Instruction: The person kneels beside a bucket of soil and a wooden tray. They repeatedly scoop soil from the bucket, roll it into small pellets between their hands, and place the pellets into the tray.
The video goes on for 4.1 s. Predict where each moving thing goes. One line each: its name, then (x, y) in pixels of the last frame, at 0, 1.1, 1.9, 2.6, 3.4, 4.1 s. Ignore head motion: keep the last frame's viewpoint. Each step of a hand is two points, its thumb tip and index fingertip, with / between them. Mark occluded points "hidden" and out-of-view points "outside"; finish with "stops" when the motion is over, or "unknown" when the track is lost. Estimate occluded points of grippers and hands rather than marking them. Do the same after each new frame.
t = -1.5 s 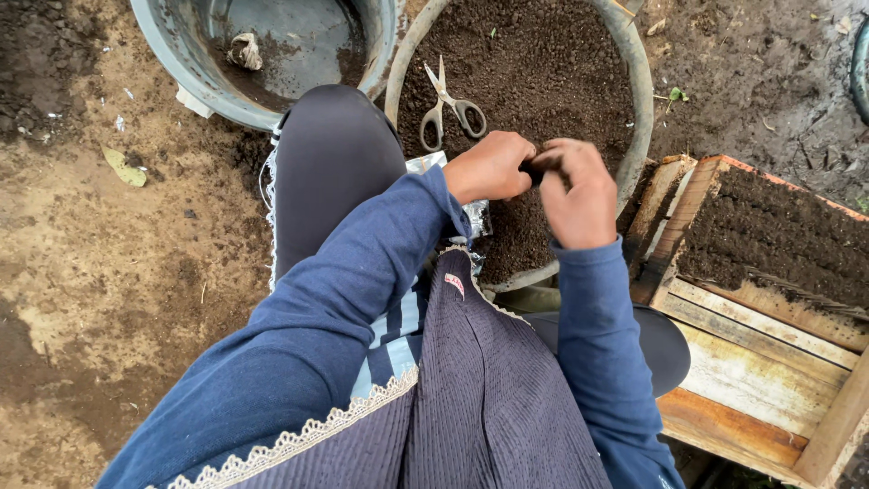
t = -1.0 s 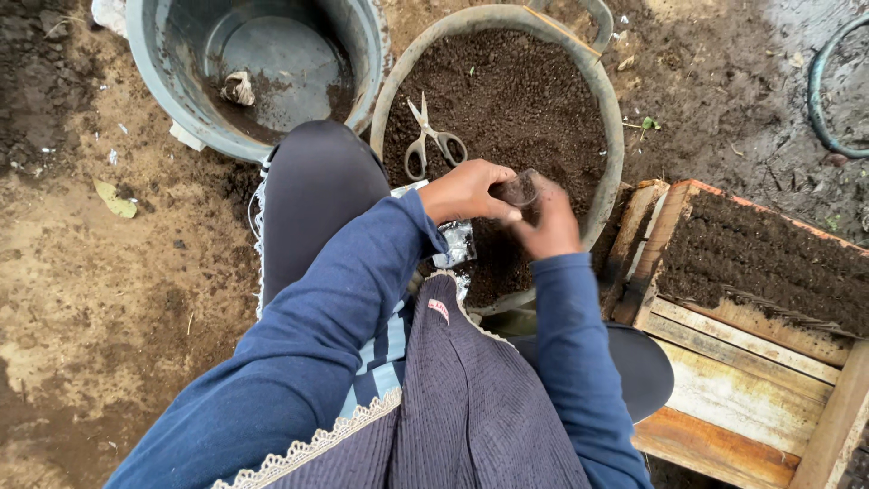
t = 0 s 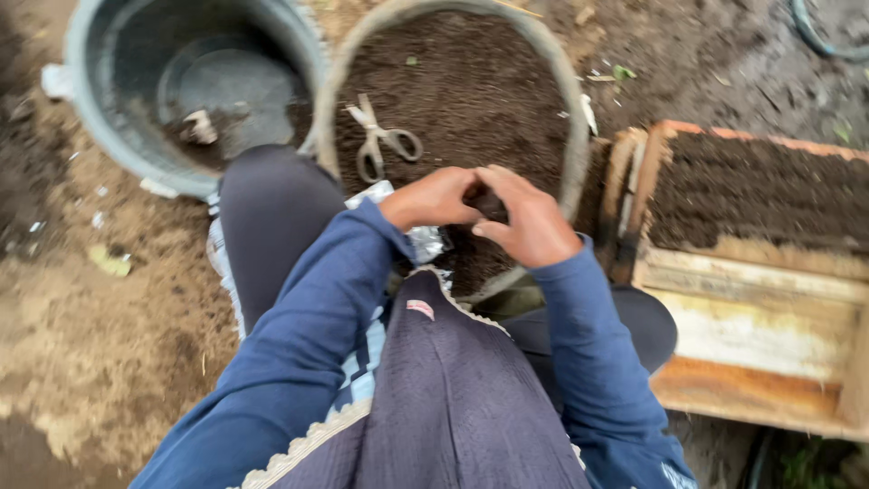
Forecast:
small plastic seedling bag: hidden hidden (436, 212) (446, 209) (429, 200) (472, 177)
left hand: (483, 216)/(488, 201) (633, 229)/(658, 206) (424, 200)/(416, 202) (438, 181)/(438, 190) (407, 186)/(414, 198) (464, 183)/(454, 194)
right hand: (478, 220)/(483, 164) (715, 202)/(706, 225) (491, 178)/(489, 174) (448, 183)/(454, 173) (443, 147)/(452, 120) (507, 117)/(486, 133)

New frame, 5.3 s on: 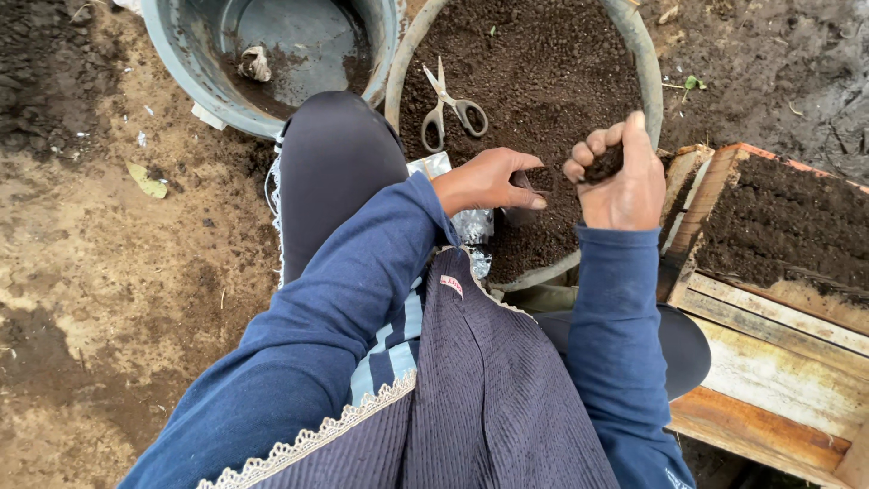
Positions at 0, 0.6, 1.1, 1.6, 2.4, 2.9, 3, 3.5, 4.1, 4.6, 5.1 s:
small plastic seedling bag: (520, 194) (541, 189) (744, 236) (760, 269) hidden hidden hidden hidden hidden hidden hidden
small plastic seedling bag: hidden hidden hidden hidden (674, 211) (586, 205) (585, 195) (502, 178) (525, 167) (536, 156) (538, 160)
left hand: (550, 202)/(544, 158) (540, 212)/(539, 178) (510, 188)/(506, 186) (717, 274)/(708, 275) (677, 195)/(695, 175) (604, 171)/(597, 180) (603, 159)/(589, 179) (505, 164)/(491, 174) (515, 153)/(506, 166) (526, 167)/(516, 176) (533, 183)/(530, 169)
right hand: (640, 109)/(610, 141) (526, 208)/(539, 158) (730, 245)/(751, 222) (752, 271)/(753, 270) (701, 217)/(721, 195) (603, 181)/(611, 171) (603, 174)/(607, 172) (506, 177)/(517, 169) (587, 107)/(576, 113) (559, 123)/(541, 127) (550, 179)/(552, 141)

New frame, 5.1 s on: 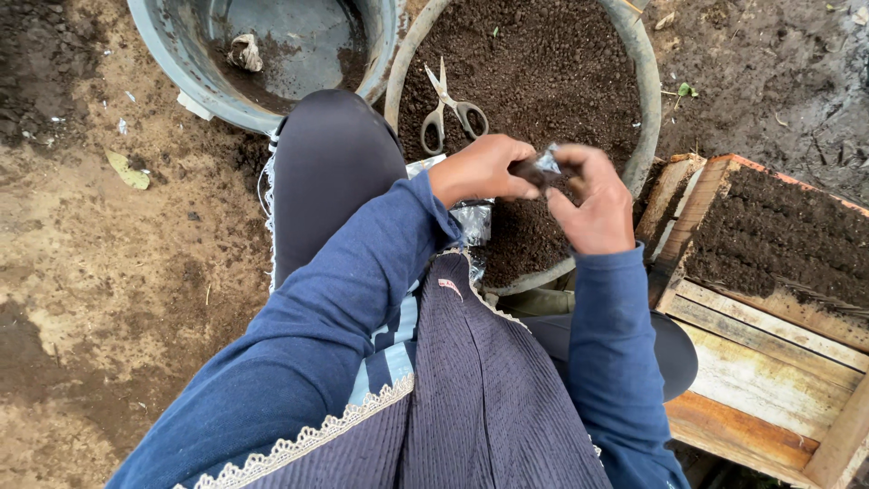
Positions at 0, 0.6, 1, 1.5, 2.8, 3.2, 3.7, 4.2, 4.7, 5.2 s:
small plastic seedling bag: (539, 170) (535, 184) (553, 194) (780, 280) hidden hidden hidden hidden hidden hidden
small plastic seedling bag: hidden hidden hidden hidden (490, 195) (511, 197) (536, 154) (506, 142) (533, 160) (539, 158)
left hand: (533, 192)/(530, 177) (549, 205)/(550, 183) (560, 220)/(561, 195) (666, 268)/(682, 258) (498, 189)/(485, 180) (521, 175)/(521, 170) (530, 162)/(518, 160) (506, 117)/(502, 133) (523, 169)/(507, 174) (531, 173)/(527, 185)
right hand: (551, 189)/(554, 152) (630, 121)/(601, 152) (532, 217)/(559, 156) (761, 280)/(790, 271) (540, 207)/(536, 167) (525, 184)/(535, 165) (526, 171)/(535, 174) (482, 168)/(508, 126) (606, 111)/(580, 115) (571, 165)/(552, 155)

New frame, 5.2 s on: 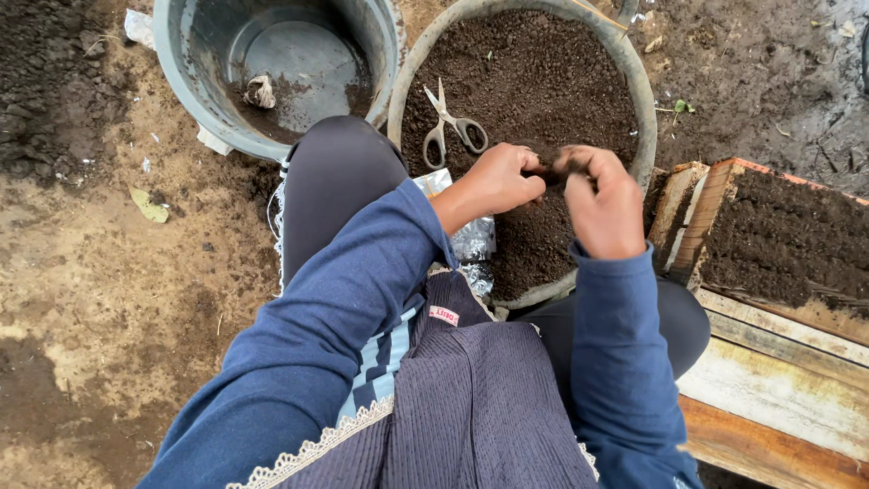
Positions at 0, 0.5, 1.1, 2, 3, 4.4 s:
small plastic seedling bag: (546, 173) (543, 181) (542, 190) (577, 222) hidden hidden
left hand: (539, 188)/(536, 200) (540, 207)/(541, 194) (552, 216)/(548, 172) (561, 233)/(565, 209) (612, 208)/(623, 187) (487, 158)/(480, 155)
right hand: (578, 176)/(558, 167) (552, 202)/(541, 188) (614, 146)/(595, 160) (567, 227)/(577, 200) (772, 263)/(782, 290) (502, 141)/(511, 163)

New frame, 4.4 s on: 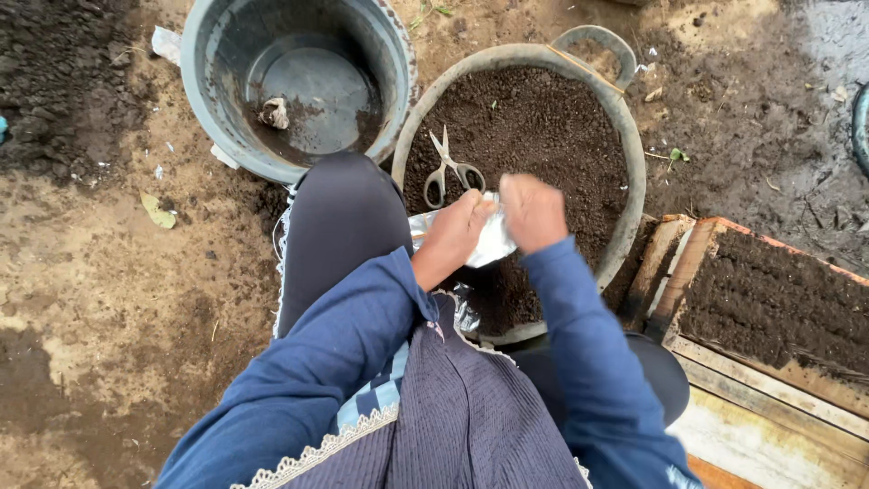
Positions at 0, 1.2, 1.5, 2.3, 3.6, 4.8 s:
small plastic seedling bag: (493, 228) (503, 241) (504, 245) (507, 234) (562, 227) (553, 240)
left hand: (486, 202)/(480, 195) (513, 215)/(499, 221) (515, 228)/(504, 225) (500, 228)/(484, 235) (560, 225)/(569, 231) (561, 265)/(570, 225)
right hand: (502, 185)/(509, 205) (514, 220)/(521, 207) (516, 221)/(521, 215) (496, 253)/(501, 248) (562, 249)/(559, 224) (604, 207)/(586, 237)

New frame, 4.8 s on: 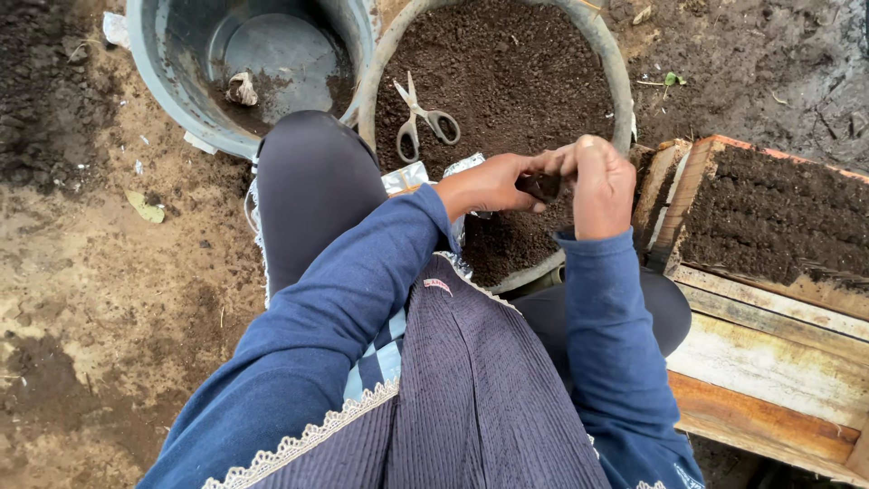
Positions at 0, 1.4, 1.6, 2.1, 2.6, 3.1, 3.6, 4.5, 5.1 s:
small plastic seedling bag: hidden hidden (471, 182) (481, 191) (488, 191) (473, 180) (515, 171) (523, 164) (522, 187)
left hand: (549, 211)/(556, 168) (544, 131)/(545, 131) (465, 189)/(462, 149) (487, 173)/(480, 173) (496, 160)/(492, 166) (455, 161)/(458, 174) (505, 176)/(493, 180) (513, 188)/(519, 156) (537, 208)/(537, 183)
right hand: (582, 139)/(565, 174) (777, 246)/(819, 258) (643, 195)/(656, 170) (499, 173)/(500, 166) (502, 173)/(506, 176) (517, 120)/(513, 102) (583, 101)/(554, 104) (542, 181)/(532, 165) (613, 113)/(590, 145)

